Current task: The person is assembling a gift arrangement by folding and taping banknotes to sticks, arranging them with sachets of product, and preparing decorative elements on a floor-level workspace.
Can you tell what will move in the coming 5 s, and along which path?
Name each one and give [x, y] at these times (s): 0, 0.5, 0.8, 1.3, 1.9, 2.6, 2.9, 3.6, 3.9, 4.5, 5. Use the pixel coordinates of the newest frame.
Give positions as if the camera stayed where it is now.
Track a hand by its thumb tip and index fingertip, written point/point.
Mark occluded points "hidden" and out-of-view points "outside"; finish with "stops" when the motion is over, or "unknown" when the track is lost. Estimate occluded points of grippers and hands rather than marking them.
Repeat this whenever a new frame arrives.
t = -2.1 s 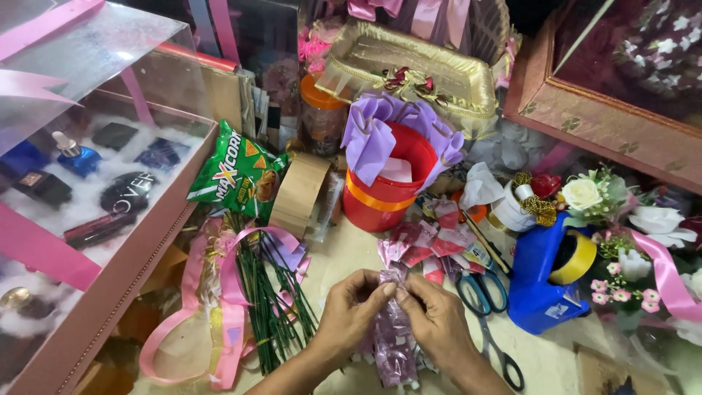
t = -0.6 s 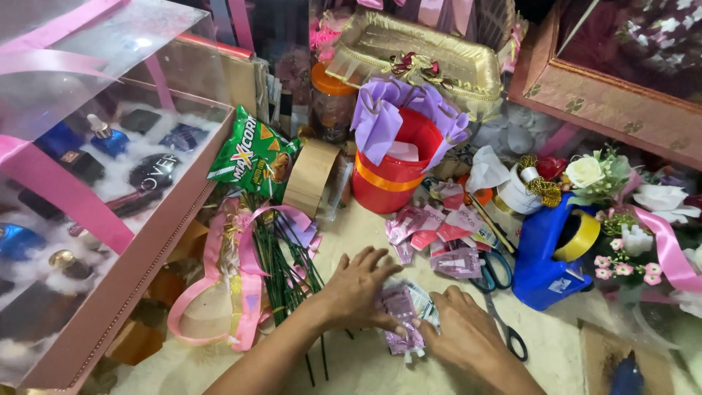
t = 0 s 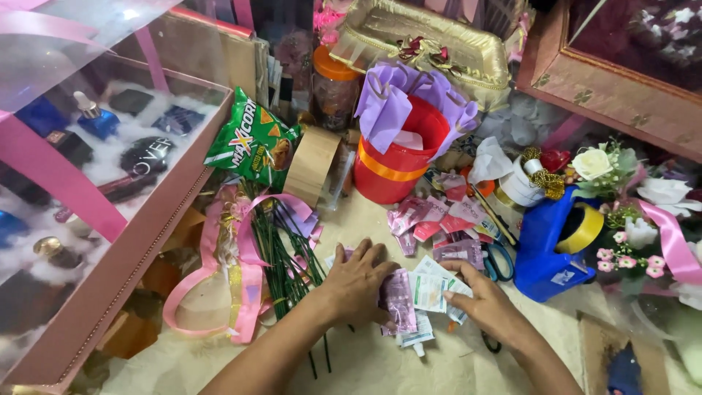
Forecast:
white and blue spouted sachet: [437, 285] [473, 284] [435, 290] [432, 288] [420, 279] [406, 283] [402, 284] [418, 279] stops
left hand: [393, 326]/[400, 267] [433, 318]/[424, 264] [429, 286]/[431, 300] [428, 280]/[435, 291] [417, 267]/[409, 291] [410, 267]/[408, 273] [402, 267]/[403, 272] [413, 247]/[424, 257] [429, 252]/[425, 266] [417, 252]/[416, 262] [418, 255]/[418, 264]
right hand: [444, 296]/[437, 268] [488, 296]/[492, 259] [493, 366]/[498, 330] outside [436, 255]/[432, 261] [415, 259]/[408, 262] [420, 269]/[405, 255] [438, 255]/[427, 251] [445, 251]/[433, 249] [428, 242]/[433, 254] [431, 244]/[434, 256]

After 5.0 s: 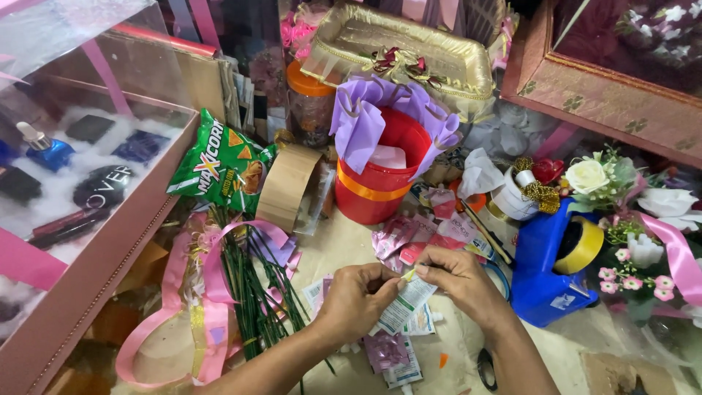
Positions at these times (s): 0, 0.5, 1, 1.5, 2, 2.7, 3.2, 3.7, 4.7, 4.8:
white and blue spouted sachet: [405, 303] [404, 304] [404, 306] [417, 303] [417, 270] [408, 308] [400, 298] [401, 296] [402, 300] [404, 300]
left hand: [403, 281]/[402, 291] [406, 285]/[413, 282] [403, 282]/[403, 292] [411, 293]/[422, 279] [416, 251]/[413, 259] [407, 273]/[405, 283] [397, 265]/[393, 276] stops
right hand: [415, 268]/[420, 281] [422, 274]/[414, 278] [413, 266]/[419, 282] [420, 264]/[430, 280] [444, 241]/[428, 245] [413, 278]/[415, 291] [411, 285]/[407, 260] [413, 287]/[412, 251] [413, 282]/[401, 262] [415, 281]/[402, 261]

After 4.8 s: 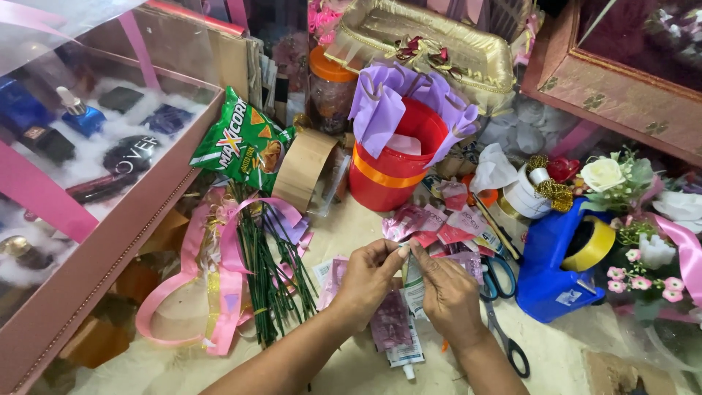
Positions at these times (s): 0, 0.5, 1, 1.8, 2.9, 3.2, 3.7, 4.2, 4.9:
white and blue spouted sachet: [412, 284] [409, 277] [402, 283] [395, 282] [401, 286] [401, 287] [398, 288] [402, 294] [412, 285]
left hand: [407, 249]/[407, 259] [405, 242]/[401, 255] [409, 249]/[401, 262] [401, 242]/[395, 261] [401, 244]/[399, 258] [400, 243]/[398, 258] [403, 244]/[397, 259] [411, 255]/[402, 268] [415, 263]/[420, 249]
right hand: [424, 267]/[413, 245] [420, 273]/[421, 238] [419, 265]/[411, 276] [412, 270]/[411, 280] [411, 267]/[412, 278] [412, 265]/[412, 280] [411, 272]/[415, 283] [415, 271]/[419, 283] [427, 260]/[424, 268]

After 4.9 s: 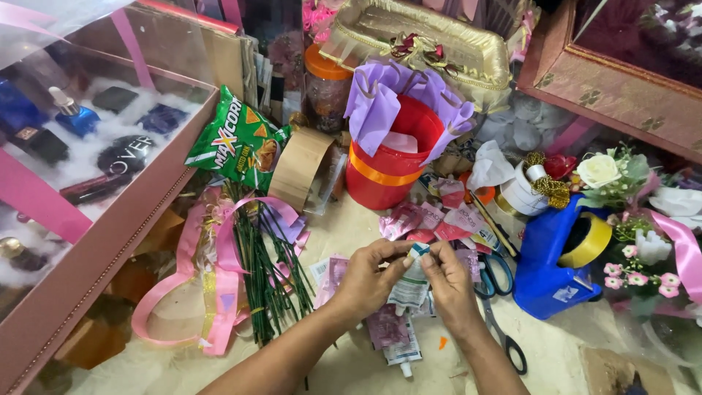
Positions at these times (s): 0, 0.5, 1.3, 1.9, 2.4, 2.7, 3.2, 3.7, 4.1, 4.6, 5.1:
white and blue spouted sachet: [409, 282] [409, 287] [409, 281] [408, 289] [408, 298] [433, 295] [431, 280] stops
strip of clear tape: hidden hidden hidden hidden hidden hidden hidden [592, 268] [584, 285] [582, 285] [576, 282]
left hand: [412, 260]/[417, 246] [415, 262]/[418, 255] [409, 254]/[413, 247] [414, 257]/[411, 260] [419, 264]/[416, 261] [448, 267]/[443, 269] [443, 257]/[441, 260] stops
right hand: [424, 257]/[421, 265] [425, 263]/[421, 267] [423, 263]/[413, 267] [418, 268]/[421, 283] [422, 266]/[429, 277] [453, 267]/[454, 277] [589, 262]/[590, 290] [596, 264]/[593, 276] [591, 295]/[590, 307] [583, 296]/[582, 296] [575, 290]/[571, 318]

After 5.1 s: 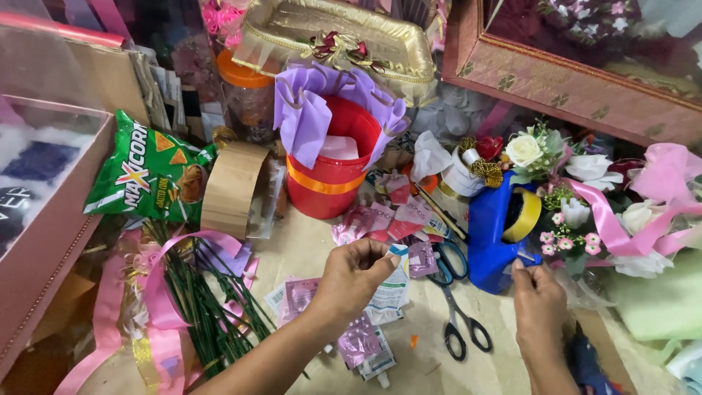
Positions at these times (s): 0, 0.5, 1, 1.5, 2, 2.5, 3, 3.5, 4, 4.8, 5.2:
white and blue spouted sachet: [391, 282] [388, 279] [391, 283] [390, 268] [393, 271] [391, 270] [388, 269] [385, 259] [379, 283] [374, 287] [369, 287]
strip of clear tape: [518, 255] [518, 259] [509, 273] [436, 291] [429, 288] [425, 286] [420, 280] [393, 248] [393, 242] [390, 240] [378, 237]
left hand: [398, 256]/[395, 263] [395, 254]/[395, 260] [400, 258]/[398, 263] [414, 291]/[415, 290] [412, 287]/[412, 289] [413, 290]/[407, 294] [406, 280]/[413, 281] [386, 250]/[389, 250] [392, 249]/[388, 254] [392, 248]/[388, 250] [385, 243]/[384, 242]
right hand: [518, 263]/[518, 289] [519, 266]/[519, 284] [512, 276]/[514, 295] [446, 293]/[470, 317] [433, 293]/[463, 305] [425, 286]/[457, 309] [424, 285]/[451, 295] [443, 248]/[435, 273] [418, 233]/[416, 209] [406, 237]/[398, 240] [387, 254]/[377, 252]

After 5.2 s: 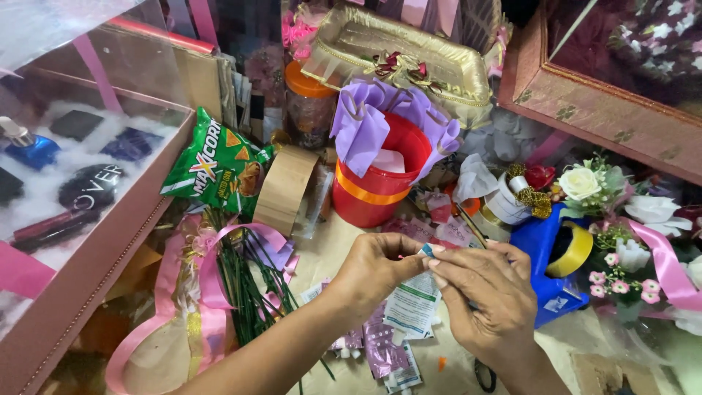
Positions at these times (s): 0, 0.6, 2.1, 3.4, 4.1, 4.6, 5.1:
white and blue spouted sachet: [414, 298] [413, 296] [405, 327] [411, 305] [393, 294] [427, 258] [441, 243]
left hand: [433, 259]/[430, 258] [431, 247]/[433, 252] [413, 310]/[415, 328] [380, 284]/[388, 315] [393, 300]/[400, 296] [385, 290]/[371, 250] [399, 382]/[392, 294]
right hand: [437, 269]/[428, 265] [439, 279]/[427, 262] [426, 298]/[423, 318] [419, 314]/[421, 312] [397, 311]/[387, 290] [427, 281]/[418, 275] [420, 328]/[414, 293]

